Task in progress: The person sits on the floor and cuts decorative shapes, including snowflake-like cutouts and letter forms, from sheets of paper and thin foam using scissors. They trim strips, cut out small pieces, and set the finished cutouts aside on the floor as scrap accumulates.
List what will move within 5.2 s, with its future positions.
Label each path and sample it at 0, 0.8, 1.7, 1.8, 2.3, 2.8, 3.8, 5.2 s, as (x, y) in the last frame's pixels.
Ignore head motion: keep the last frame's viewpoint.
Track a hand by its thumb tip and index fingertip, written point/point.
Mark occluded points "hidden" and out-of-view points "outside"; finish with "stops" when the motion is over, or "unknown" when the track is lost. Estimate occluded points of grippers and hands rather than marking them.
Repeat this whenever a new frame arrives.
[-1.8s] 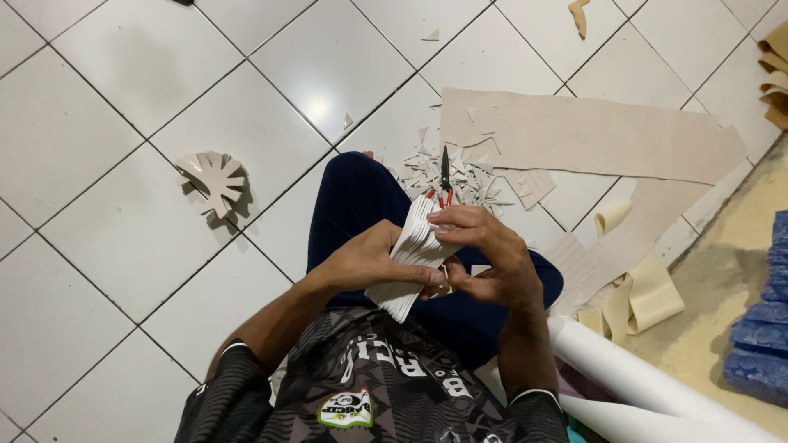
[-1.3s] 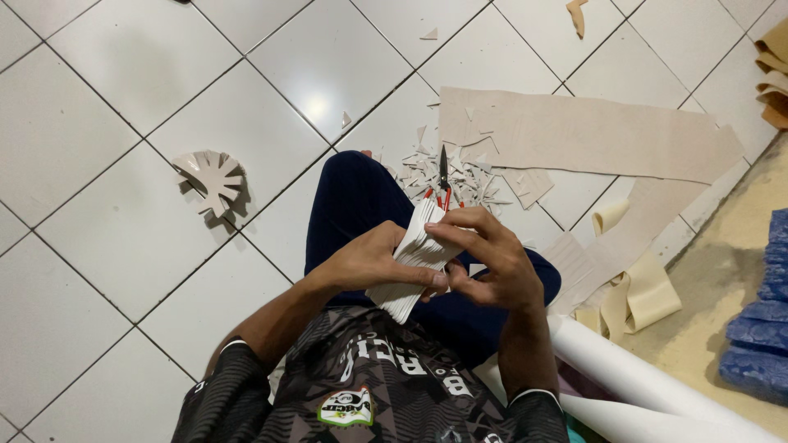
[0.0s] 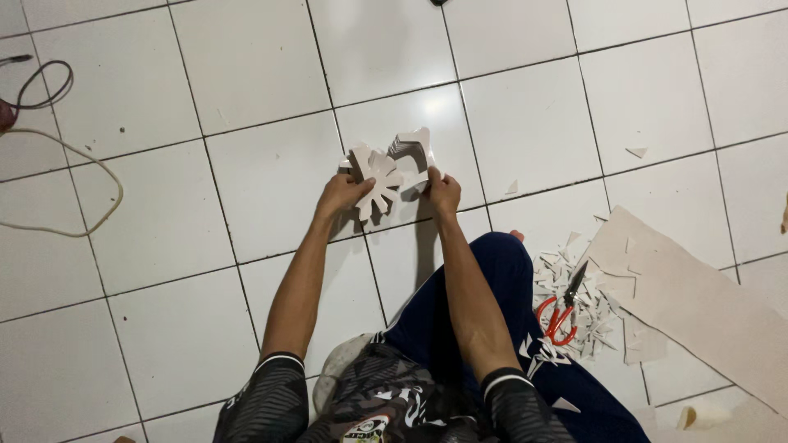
stack of snowflake-like cutouts: (373, 182) (388, 162) stops
orange-handled scissors: (563, 308) (563, 308) (563, 308) (563, 308) (563, 308) (583, 310) (640, 381) (640, 381)
large pencil-lined card: (644, 439) (644, 439) (644, 439) (644, 439) (644, 439) (644, 439) (629, 434) (555, 284)
left hand: (374, 179)/(365, 186) (384, 160)/(376, 163) (534, 260)/(542, 240) (548, 280)/(558, 267) (530, 301)/(531, 291) (531, 301)/(529, 290) (540, 306)/(538, 299) (542, 282)/(536, 263)
right hand: (427, 158)/(428, 169) (417, 155)/(429, 137) (554, 311)/(574, 309) (564, 357)/(582, 357) (549, 347)/(553, 351) (549, 310)/(574, 309) (600, 426)/outside (635, 339)/(645, 356)

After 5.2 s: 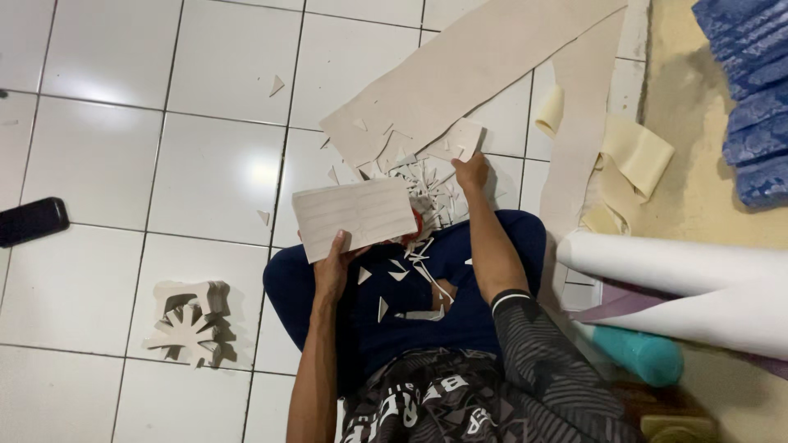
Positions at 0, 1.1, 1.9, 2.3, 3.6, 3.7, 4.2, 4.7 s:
orange-handled scissors: (416, 221) (407, 223) (404, 286) (409, 280) (425, 296) (415, 303) (400, 308) (400, 310)
large pencil-lined card: (355, 218) (336, 201) (366, 183) (371, 192) (346, 186) (347, 185) (375, 184) (381, 188)
small pencil-lined card: (459, 140) hidden hidden hidden (384, 196) stops
left hand: (341, 234)/(336, 223) (330, 222)/(330, 207) (359, 224)/(355, 211) (368, 231)/(362, 219) (337, 219)/(328, 202) (334, 214)/(327, 194) (359, 226)/(334, 194) (366, 232)/(340, 197)
right hand: (449, 151)/(471, 145) (406, 215)/(415, 194) (402, 262)/(391, 258) (404, 259)/(405, 272) (421, 277)/(412, 266) (416, 283)/(404, 289) (397, 277)/(383, 260) (400, 278)/(395, 277)

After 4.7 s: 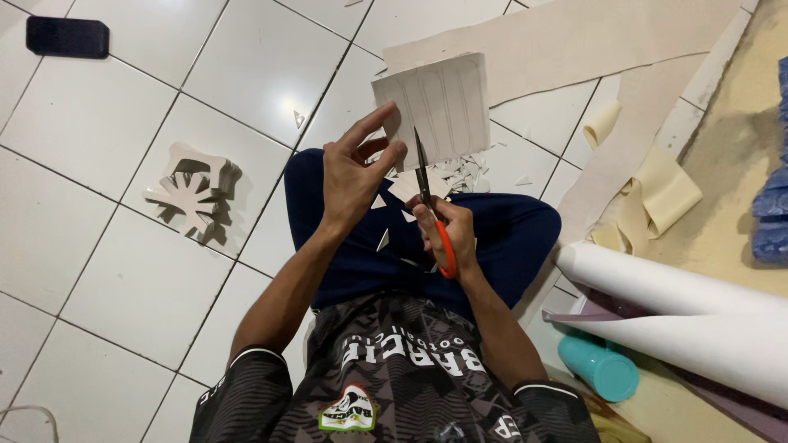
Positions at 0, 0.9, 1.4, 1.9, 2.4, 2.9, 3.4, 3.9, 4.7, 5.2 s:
orange-handled scissors: (428, 203) (436, 205) (447, 203) (450, 203) (453, 201) (452, 204) (455, 206) (446, 188) (447, 199) (444, 202)
large pencil-lined card: (433, 111) (442, 141) (468, 156) (477, 167) (482, 176) (482, 189) (468, 191) (414, 189) stops
narrow card strip: hidden hidden hidden hidden hidden hidden (404, 178) (398, 168) (394, 141) (409, 117)
left hand: (404, 148)/(392, 105) (411, 160)/(405, 125) (425, 176)/(426, 141) (431, 186)/(432, 152) (430, 196)/(438, 164) (413, 191)/(434, 165) (397, 150)/(405, 115) (430, 169)/(422, 148) (420, 162)/(394, 122) (413, 153)/(397, 124)
right hand: (417, 206)/(408, 211) (420, 209)/(416, 221) (431, 209)/(425, 206) (440, 208)/(429, 201) (441, 208)/(433, 202) (441, 213)/(429, 207) (442, 215)/(431, 216) (433, 190)/(424, 181) (437, 201)/(420, 199) (433, 205)/(419, 207)

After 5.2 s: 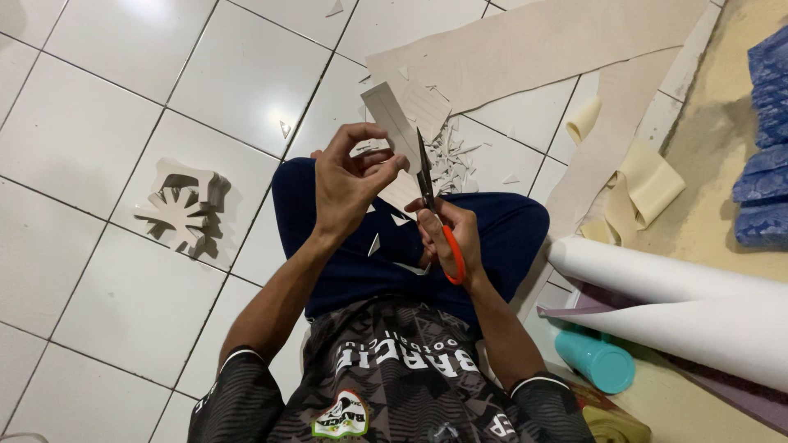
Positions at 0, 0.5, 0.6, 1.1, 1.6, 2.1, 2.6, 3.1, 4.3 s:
orange-handled scissors: (432, 207) (427, 210) (428, 207) (433, 209) (435, 210) (436, 216) (437, 223) (461, 234) (473, 218)
large pencil-lined card: (399, 193) (399, 193) (399, 193) (399, 193) (399, 190) (400, 188) (398, 190) (383, 215) (444, 173)
narrow card strip: (393, 126) (402, 127) (405, 131) (417, 144) (423, 167) (376, 147) (338, 132) (308, 119) (302, 124)
left hand: (398, 161)/(382, 133) (396, 154)/(393, 119) (401, 159)/(399, 124) (409, 168)/(406, 133) (412, 172)/(410, 140) (385, 168)/(402, 151) (376, 181)/(394, 165) (351, 152)/(341, 130) (429, 195)/(426, 177)
right hand: (421, 211)/(408, 213) (417, 215)/(408, 218) (417, 214)/(406, 212) (419, 217)/(414, 223) (420, 215)/(408, 214) (425, 227)/(415, 223) (427, 230)/(430, 236) (441, 240)/(448, 232) (448, 210)/(455, 206)

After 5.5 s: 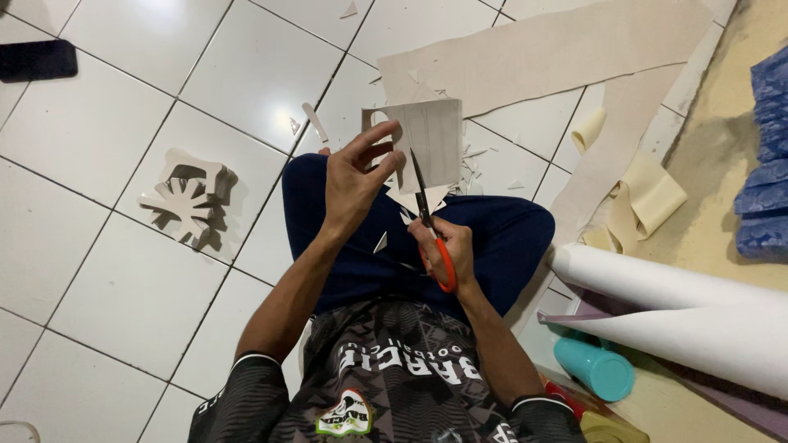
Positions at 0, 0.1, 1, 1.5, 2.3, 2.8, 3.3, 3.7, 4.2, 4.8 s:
orange-handled scissors: (426, 218) (429, 217) (438, 223) (438, 226) (419, 226) (367, 207) (398, 217) (418, 222) (421, 223) (348, 250)
large pencil-lined card: (421, 144) (425, 149) (416, 179) (410, 198) (422, 187) stops
narrow card strip: hidden hidden hidden hidden (343, 131) (317, 135) (366, 145) (390, 150) (401, 174) (305, 214)
left hand: (404, 159)/(395, 123) (408, 165)/(402, 131) (386, 181)/(403, 161) (381, 190)/(400, 176) (352, 158)/(351, 146) (325, 164)/(313, 134) (372, 172)/(361, 141) (393, 183)/(386, 150) (397, 186)/(392, 156) (304, 215)/(289, 193)
right hand: (413, 224)/(410, 232) (416, 223)/(411, 230) (426, 230)/(415, 231) (427, 235)/(425, 240) (409, 229)/(407, 239) (355, 213)/(355, 212) (388, 221)/(384, 215) (406, 228)/(404, 233) (405, 228)/(399, 227) (335, 256)/(330, 258)

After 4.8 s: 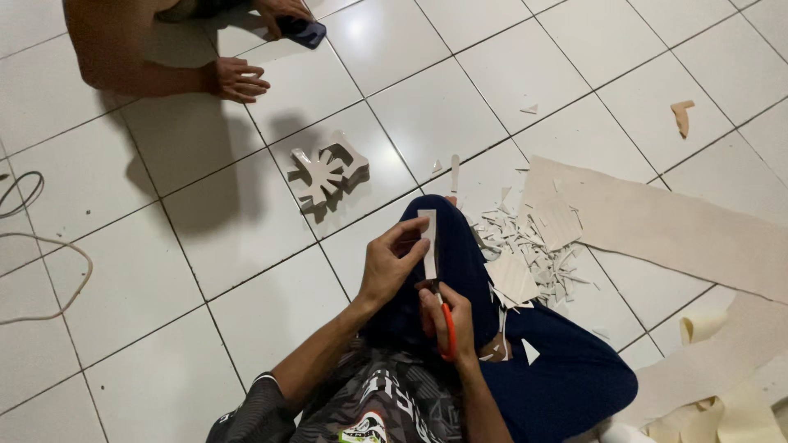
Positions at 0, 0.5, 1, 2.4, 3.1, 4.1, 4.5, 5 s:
orange-handled scissors: (437, 295) (404, 286) (390, 266) (506, 314) (516, 316) (518, 319) (516, 303) (517, 306)
narrow card strip: (427, 242) (385, 240) (363, 219) (523, 271) (521, 300) (496, 279) (494, 267) (497, 254)
left hand: (427, 243)/(425, 219) (383, 236)/(381, 214) (361, 216)/(359, 195) (521, 269)/(529, 247) (521, 295)/(530, 277) (508, 265)/(524, 262) (520, 273)/(523, 264) (519, 277)/(514, 231)
right hand: (425, 292)/(416, 291) (390, 286)/(385, 289) (374, 269)/(372, 269) (493, 310)/(482, 313) (510, 308)/(495, 309) (505, 319)/(496, 317) (504, 301)/(496, 295) (507, 305)/(493, 302)

